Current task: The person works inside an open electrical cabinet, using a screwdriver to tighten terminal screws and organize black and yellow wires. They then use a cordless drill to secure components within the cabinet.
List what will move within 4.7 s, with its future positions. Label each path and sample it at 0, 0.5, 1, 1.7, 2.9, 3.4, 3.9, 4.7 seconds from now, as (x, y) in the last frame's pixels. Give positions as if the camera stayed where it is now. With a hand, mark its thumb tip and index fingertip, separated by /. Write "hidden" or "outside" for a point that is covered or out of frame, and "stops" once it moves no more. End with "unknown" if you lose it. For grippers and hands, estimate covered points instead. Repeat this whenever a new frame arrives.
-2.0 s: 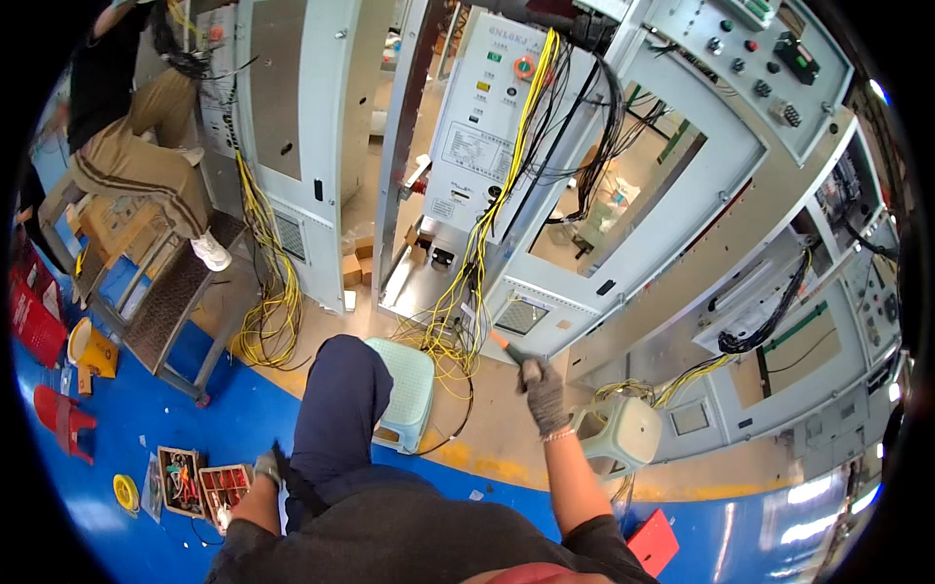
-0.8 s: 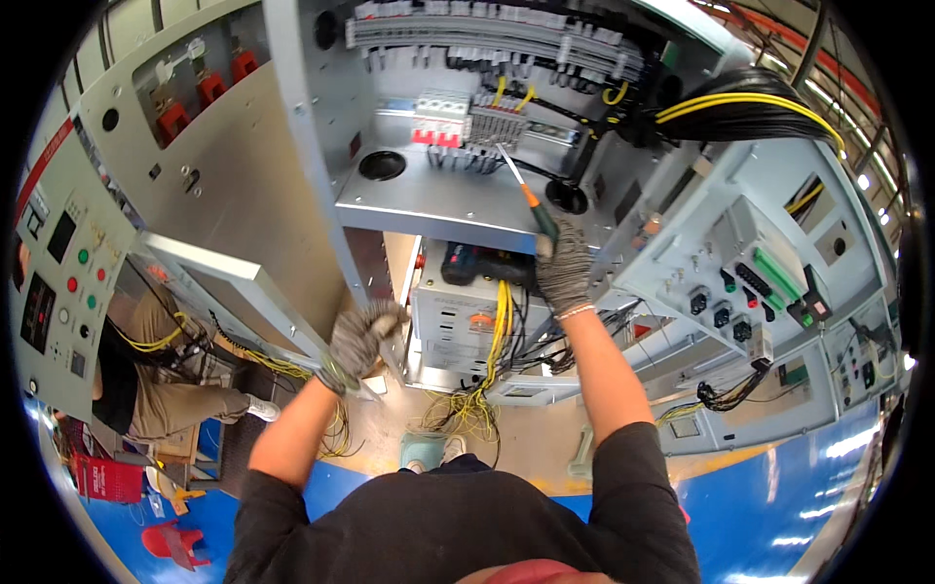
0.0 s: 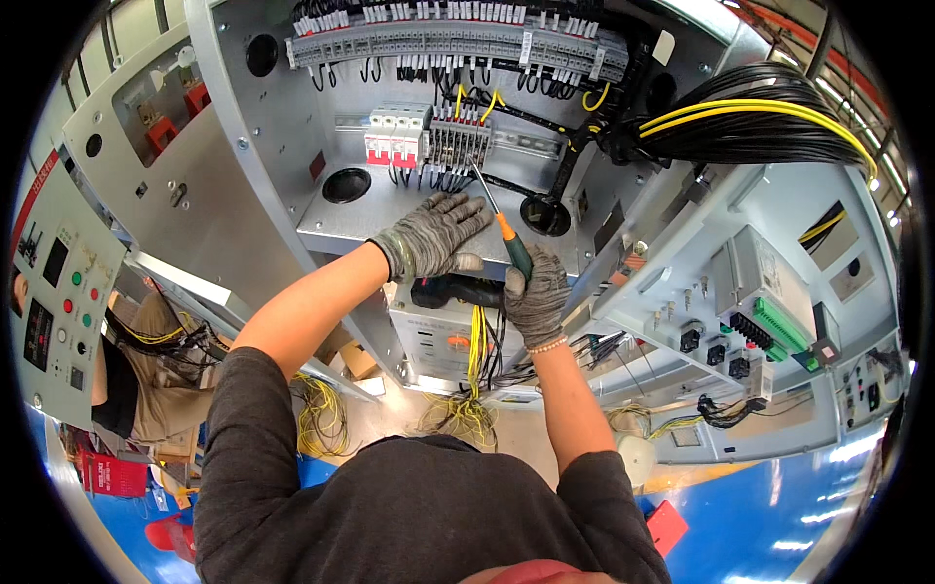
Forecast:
green and orange screwdriver: (507, 231) (510, 229) (353, 215) (236, 159) (244, 110) (252, 97) (260, 84) (270, 86)
left hand: (477, 264)/(483, 213) (470, 262)/(477, 216) (394, 262)/(418, 237) (246, 215)/(231, 171) (270, 153)/(253, 110) (256, 143)/(251, 114) (274, 123)/(259, 99) (273, 135)/(256, 116)
right hand: (507, 268)/(526, 247) (509, 270)/(527, 248) (370, 272)/(383, 217) (409, 53)/(374, 25) (409, 38)/(376, 9) (405, 36)/(371, 10) (402, 41)/(372, 15) (399, 50)/(369, 19)

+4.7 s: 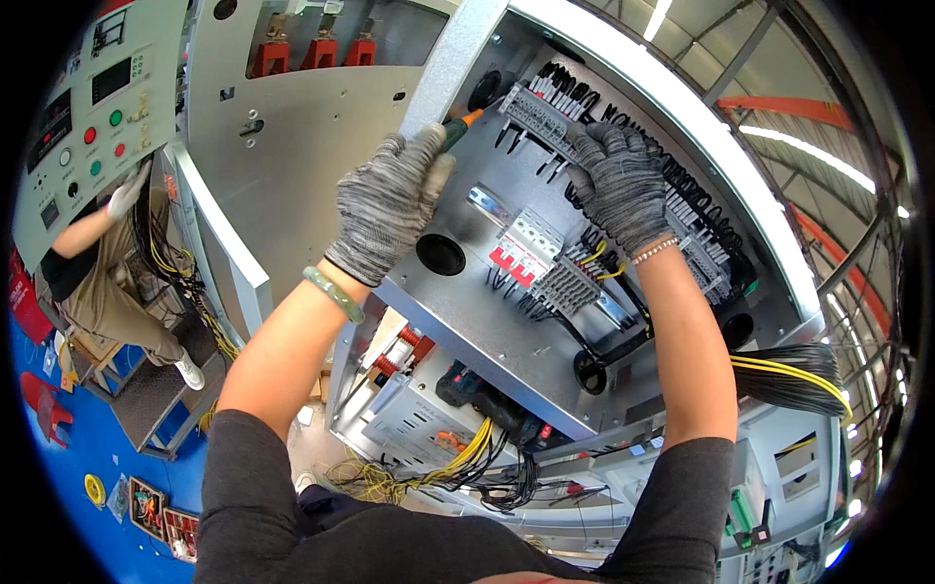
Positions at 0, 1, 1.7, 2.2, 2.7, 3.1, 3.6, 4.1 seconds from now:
left hand: (437, 168)/(435, 136) (433, 145)/(439, 112) (442, 160)/(461, 125) (440, 165)/(465, 136) (454, 174)/(468, 141) (451, 176)/(463, 128) (450, 182)/(470, 142) (443, 201)/(465, 150)

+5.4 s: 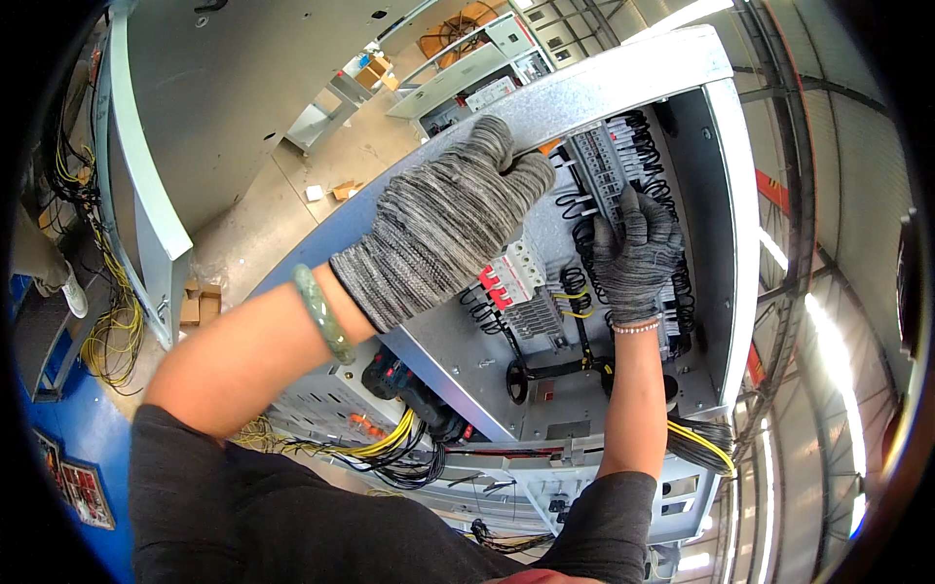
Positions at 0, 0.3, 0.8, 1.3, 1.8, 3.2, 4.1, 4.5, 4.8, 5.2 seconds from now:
green and orange screwdriver: (546, 149) (549, 151) (548, 150) (546, 150) (551, 148) (500, 199) (494, 187) (544, 184) (551, 172) (553, 169)
left hand: (509, 201)/(537, 171) (498, 204)/(529, 186) (501, 212)/(525, 189) (496, 240)/(503, 194) (496, 229)/(510, 186) (448, 250)/(452, 214) (482, 232)/(470, 208) (519, 220)/(534, 164) (524, 227)/(539, 147) (528, 223)/(534, 161)
right hand: (602, 217)/(624, 186) (602, 220)/(627, 189) (597, 225)/(619, 191) (596, 225)/(618, 191) (597, 225)/(620, 191) (599, 222)/(621, 190) (594, 231)/(614, 194) (592, 234)/(611, 190) (589, 219)/(620, 175) (553, 168)/(580, 113)

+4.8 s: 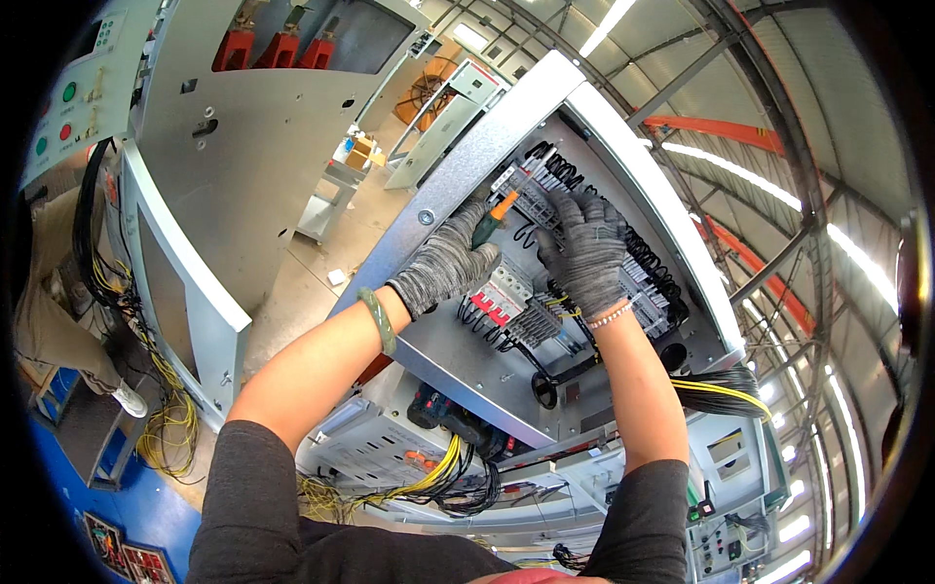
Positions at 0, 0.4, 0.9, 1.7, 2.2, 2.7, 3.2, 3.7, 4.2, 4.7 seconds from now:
green and orange screwdriver: (503, 207) (507, 204) (504, 199) (484, 214) (459, 252) (440, 367) (456, 434) (494, 407) (500, 420) (520, 380)
left hand: (494, 255)/(490, 191) (499, 251)/(492, 202) (498, 242)/(494, 197) (484, 254)/(474, 200) (465, 285)/(454, 261) (452, 385)/(455, 372) (414, 403)/(420, 381) (473, 236)/(456, 185) (489, 238)/(470, 180) (501, 251)/(480, 193)
right hand: (545, 233)/(556, 190) (504, 203)/(514, 153) (511, 187)/(517, 166) (505, 197)/(518, 164) (503, 264)/(512, 245) (443, 419)/(458, 376) (464, 467)/(469, 451) (502, 438)/(492, 438) (503, 451)/(494, 450) (534, 412)/(531, 400)

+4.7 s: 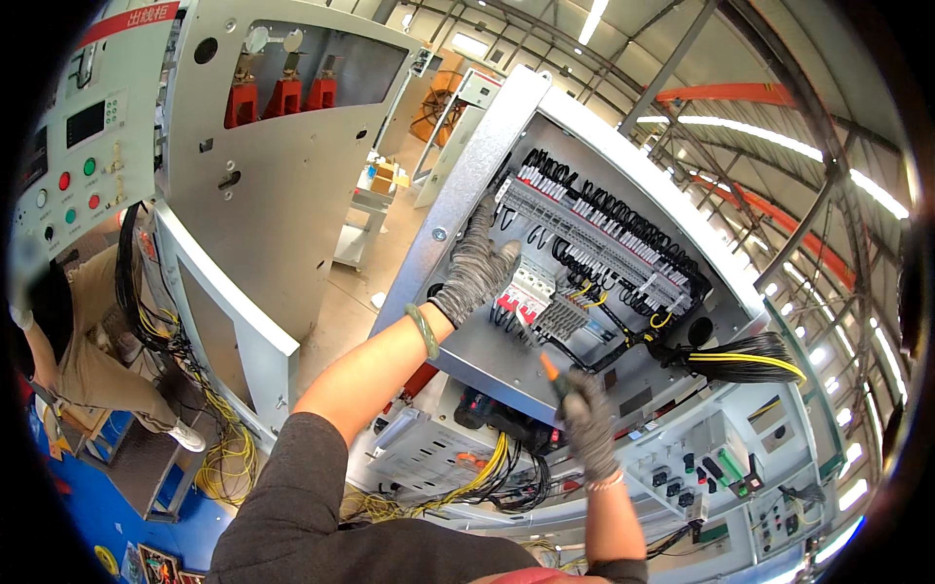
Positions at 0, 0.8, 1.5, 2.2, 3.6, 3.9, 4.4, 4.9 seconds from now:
green and orange screwdriver: (549, 368) (540, 178) (520, 211) (530, 243) (496, 276) (504, 273) (526, 271) (525, 273)
long grey terminal block rail with wires: (596, 241) (596, 241) (559, 257) (541, 277) (563, 271) (563, 263) (572, 258) (572, 258)
left hand: (514, 250)/(487, 199) (484, 200)/(498, 203) (466, 222)/(467, 227) (450, 263)/(462, 273) (436, 262)/(416, 257) (436, 330)/(423, 320) (491, 345)/(485, 332) (486, 307)/(459, 269)
right hand: (565, 397)/(563, 386) (553, 182)/(569, 178) (547, 219)/(555, 214) (563, 271)/(566, 246) (518, 289)/(520, 253) (524, 283)/(527, 244) (532, 280)/(539, 245) (533, 281)/(541, 247)

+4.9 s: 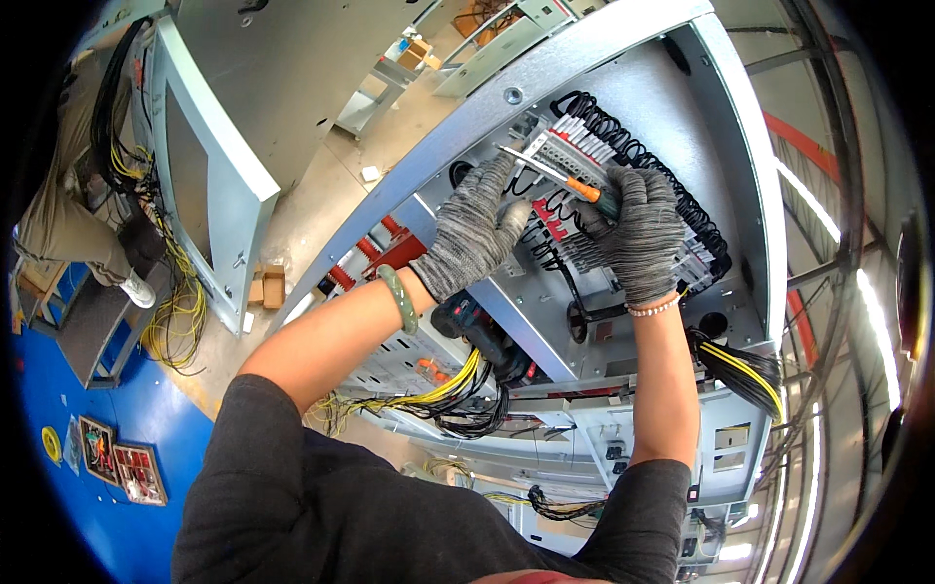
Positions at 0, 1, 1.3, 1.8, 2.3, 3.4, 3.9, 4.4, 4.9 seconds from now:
green and orange screwdriver: (584, 190) (637, 257) (644, 294) (653, 321) (728, 332) (726, 343) (721, 346) (736, 332) (715, 329)
long grey terminal block rail with wires: (628, 197) (619, 211) (614, 206) (621, 209) (623, 205) (616, 196) (621, 231) (610, 228) (618, 229)
left hand: (525, 209)/(507, 156) (502, 197)/(504, 135) (493, 188)/(494, 130) (488, 198)/(498, 144) (488, 215)/(492, 164) (476, 187)/(484, 128) (586, 251)/(635, 229) stops
right hand: (589, 203)/(614, 170) (620, 259)/(629, 263) (633, 299)/(619, 300) (641, 349)/(633, 336) (720, 366)/(735, 353) (710, 367)/(723, 357) (698, 369)/(716, 364) (724, 353)/(740, 350) (697, 347)/(712, 347)

